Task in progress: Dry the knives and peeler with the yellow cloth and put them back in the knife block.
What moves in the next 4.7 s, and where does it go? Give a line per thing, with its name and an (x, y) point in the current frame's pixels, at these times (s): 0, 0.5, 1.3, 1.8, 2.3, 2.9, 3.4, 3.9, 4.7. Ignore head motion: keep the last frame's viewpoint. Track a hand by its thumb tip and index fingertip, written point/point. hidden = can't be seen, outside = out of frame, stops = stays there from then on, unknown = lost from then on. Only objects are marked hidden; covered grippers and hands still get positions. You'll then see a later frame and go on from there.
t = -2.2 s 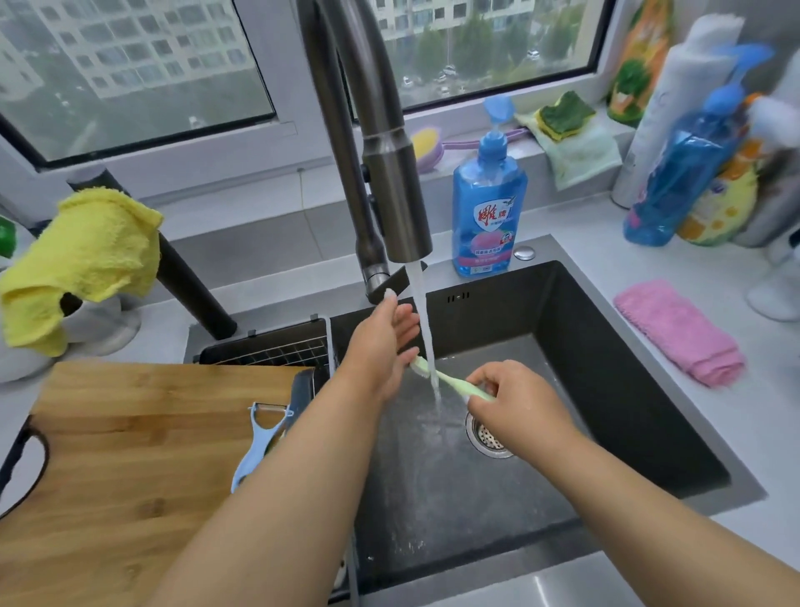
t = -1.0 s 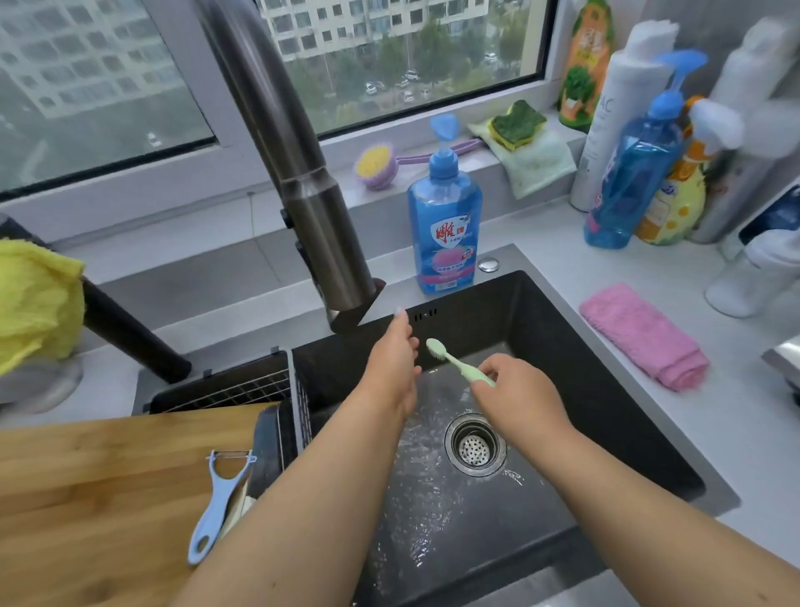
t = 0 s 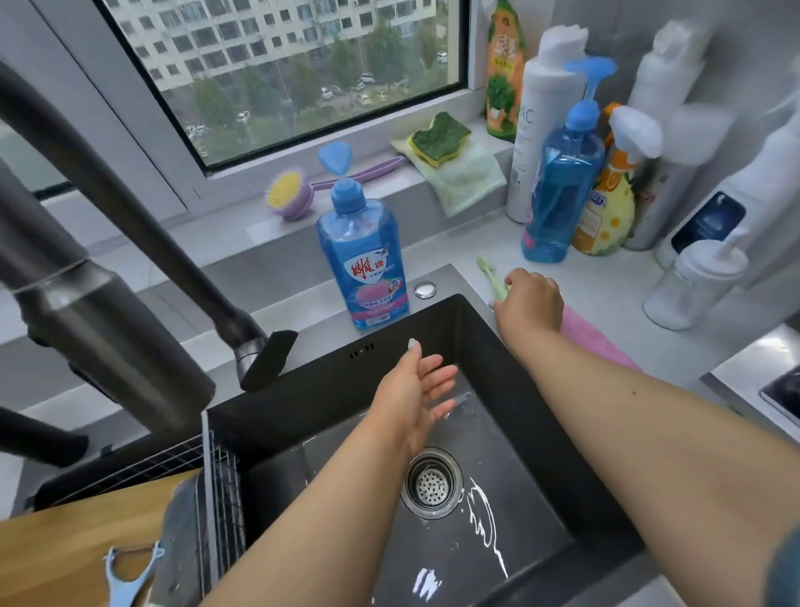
light green toothbrush: (499, 287) (490, 280) (493, 305) stops
yellow cloth: outside outside outside outside outside (106, 463) (97, 479) (98, 532) (79, 540)
left hand: (416, 344)/(445, 360) (390, 373)/(421, 387) (55, 480)/(63, 485) outside outside outside outside outside outside
right hand: (500, 294)/(514, 278) (474, 292)/(504, 275) (242, 507)/(245, 473) outside outside outside outside outside outside

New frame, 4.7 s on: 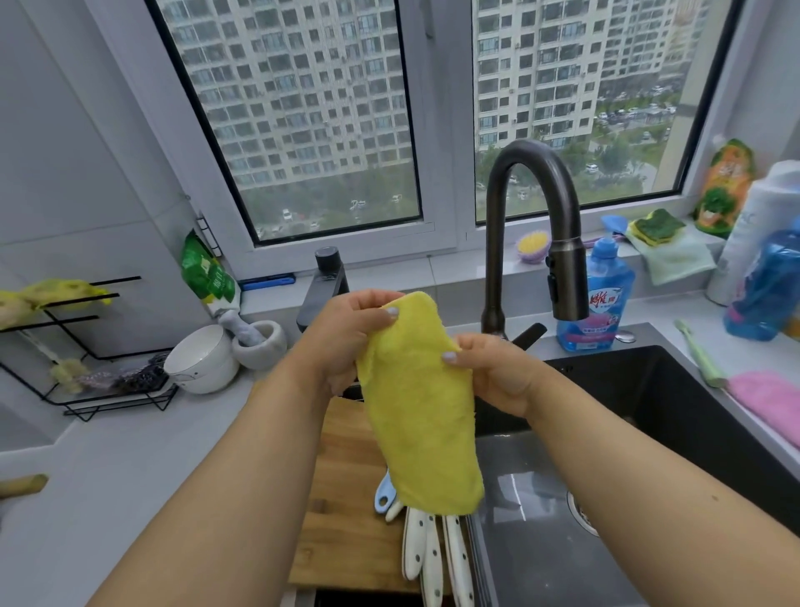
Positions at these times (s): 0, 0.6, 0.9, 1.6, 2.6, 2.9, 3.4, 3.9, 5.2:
yellow cloth: (420, 403) (458, 414) (449, 405) (430, 415) (483, 430) (498, 434) (512, 448) (513, 447) (459, 371)
white-handled cleaver: (415, 519) (415, 519) (415, 519) (415, 519) (415, 519) (415, 519) (425, 477) (428, 466) (433, 400)
left hand: (394, 316)/(409, 307) (408, 372)/(445, 389) (414, 388)/(436, 379) (387, 386)/(381, 381) (394, 399)/(401, 415) (407, 478)/(402, 494) (429, 513)/(412, 525) (429, 503)/(419, 511) (424, 442)/(426, 443)
right hand: (436, 361)/(426, 363) (456, 335)/(430, 348) (458, 357)/(438, 342) (462, 362)/(451, 349) (497, 393)/(472, 401) (529, 395)/(496, 404) (534, 410)/(512, 419) (533, 408)/(513, 418) (459, 344)/(468, 319)

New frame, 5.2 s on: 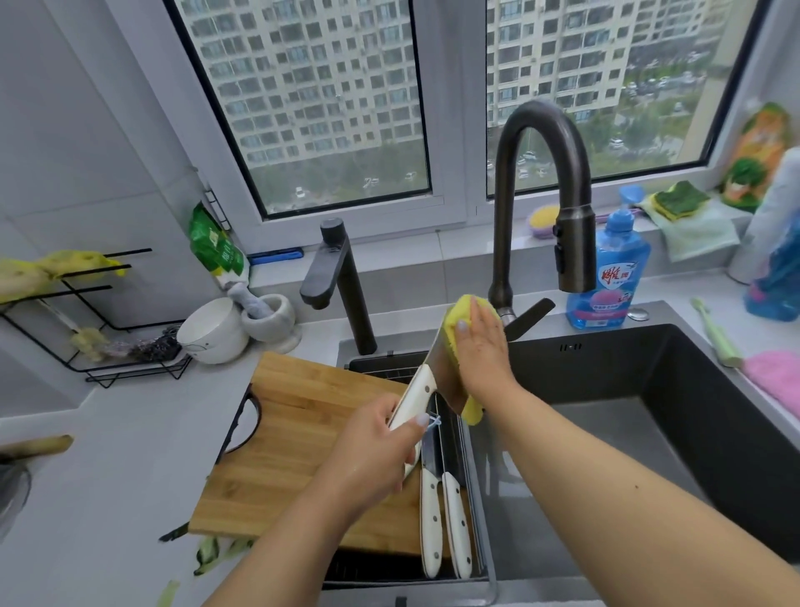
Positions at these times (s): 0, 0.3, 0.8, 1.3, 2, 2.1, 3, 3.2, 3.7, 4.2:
yellow cloth: (462, 344) (485, 386) (459, 365) (450, 336) (468, 348) (476, 349) (406, 425) (387, 433) (360, 457) (346, 455)
white-handled cleaver: (432, 370) (433, 370) (421, 375) (419, 386) (417, 379) (419, 380) (415, 366) (399, 377) (289, 435) (199, 457)
left hand: (423, 410)/(425, 411) (401, 411)/(412, 424) (413, 411)/(428, 387) (406, 421)/(423, 419) (393, 428)/(416, 417) (389, 428)/(419, 406) (386, 410)/(390, 439) (374, 426)/(383, 450) (279, 470)/(301, 489) (211, 493)/(229, 512)
right hand: (462, 317)/(473, 292) (518, 339)/(469, 332) (459, 331)/(451, 316) (433, 326)/(433, 299) (469, 309)/(480, 290) (482, 308)/(487, 297) (430, 387)/(422, 374) (406, 391)/(396, 384) (378, 407)/(382, 402) (239, 472)/(208, 430)

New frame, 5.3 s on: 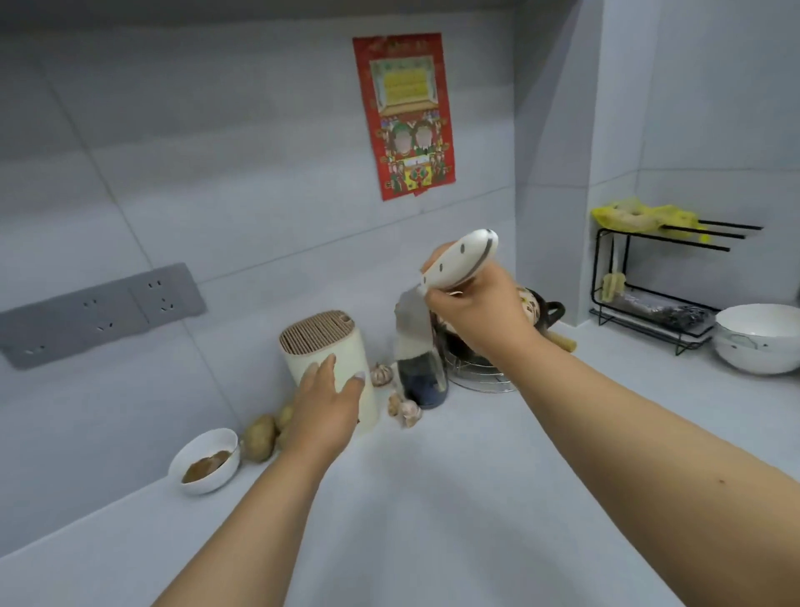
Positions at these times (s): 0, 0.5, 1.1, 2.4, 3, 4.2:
white-handled cleaver: (422, 294) (319, 262) (314, 282) (324, 299) (325, 296) hidden
left hand: (355, 370)/(328, 351) (327, 353)/(302, 330) (332, 346)/(295, 326) (332, 344)/(300, 325) (425, 330)/(424, 323) outside
right hand: (427, 290)/(427, 269) (334, 263)/(330, 244) (324, 284)/(319, 272) (322, 314)/(336, 293) (427, 282)/(434, 284) outside

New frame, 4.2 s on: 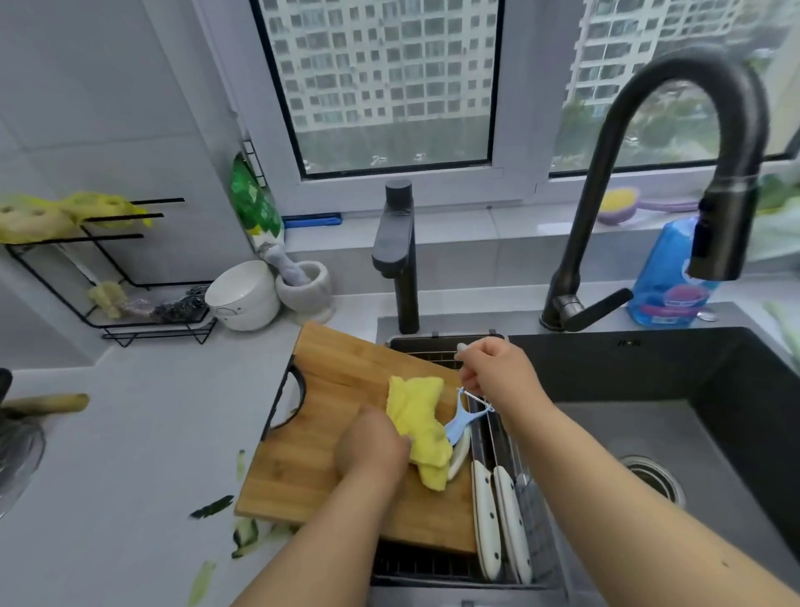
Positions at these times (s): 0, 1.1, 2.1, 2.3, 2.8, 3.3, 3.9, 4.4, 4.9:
yellow cloth: (420, 426) (447, 390) (469, 386) (478, 385) (538, 380) (559, 389) (564, 387) (558, 386) (536, 365)
white-handled cleaver: (480, 463) (480, 463) (480, 463) (480, 463) (480, 463) (486, 465) (487, 453) (472, 434) (442, 409)
left hand: (403, 428)/(382, 427) (394, 391)/(397, 363) (453, 374)/(438, 347) (454, 348)/(445, 345) (483, 485)/(472, 490) (487, 490)/(481, 492) (500, 471)/(485, 482) (470, 447)/(467, 462) (422, 417)/(425, 444)
right hand: (461, 347)/(457, 362) (468, 329)/(453, 340) (486, 381)/(487, 333) (497, 368)/(508, 362) (565, 333)/(542, 337) (589, 344)/(567, 348) (595, 345)/(575, 348) (587, 343)/(567, 346) (548, 325)/(541, 331)

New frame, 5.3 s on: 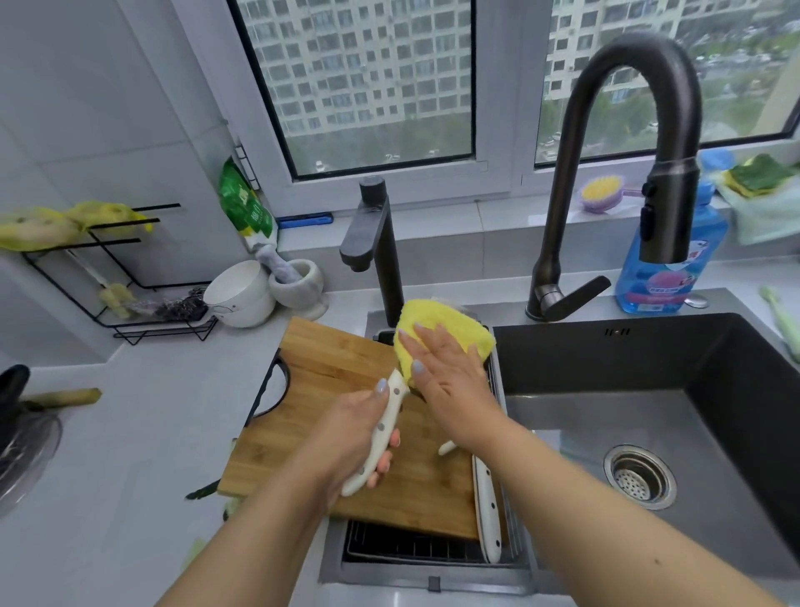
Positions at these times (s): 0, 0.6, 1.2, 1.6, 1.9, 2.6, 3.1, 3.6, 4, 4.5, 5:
yellow cloth: (442, 335) (498, 345) (438, 334) (443, 345) (441, 347) (361, 377) (371, 362) (304, 415) (298, 430) (293, 438) (293, 438)
white-handled cleaver: (401, 378) (422, 372) (412, 383) (406, 400) (399, 419) (289, 421) (277, 437) (213, 384) (200, 374) (4, 454) outside
left hand: (388, 379)/(406, 411) (398, 387)/(414, 413) (417, 433)/(421, 383) (401, 452)/(414, 406) (373, 483)/(393, 409) (294, 477)/(319, 417) (293, 518)/(322, 435) (191, 406)/(261, 427) (178, 406)/(258, 429) (118, 458)/(125, 481) outside
right hand: (416, 358)/(400, 330) (540, 321)/(474, 312) (437, 342)/(419, 315) (414, 344)/(399, 320) (448, 324)/(446, 307) (346, 382)/(322, 366) (375, 342)/(387, 326) (337, 374)/(315, 361) (324, 367)/(318, 358) (147, 416)/(122, 374) outside

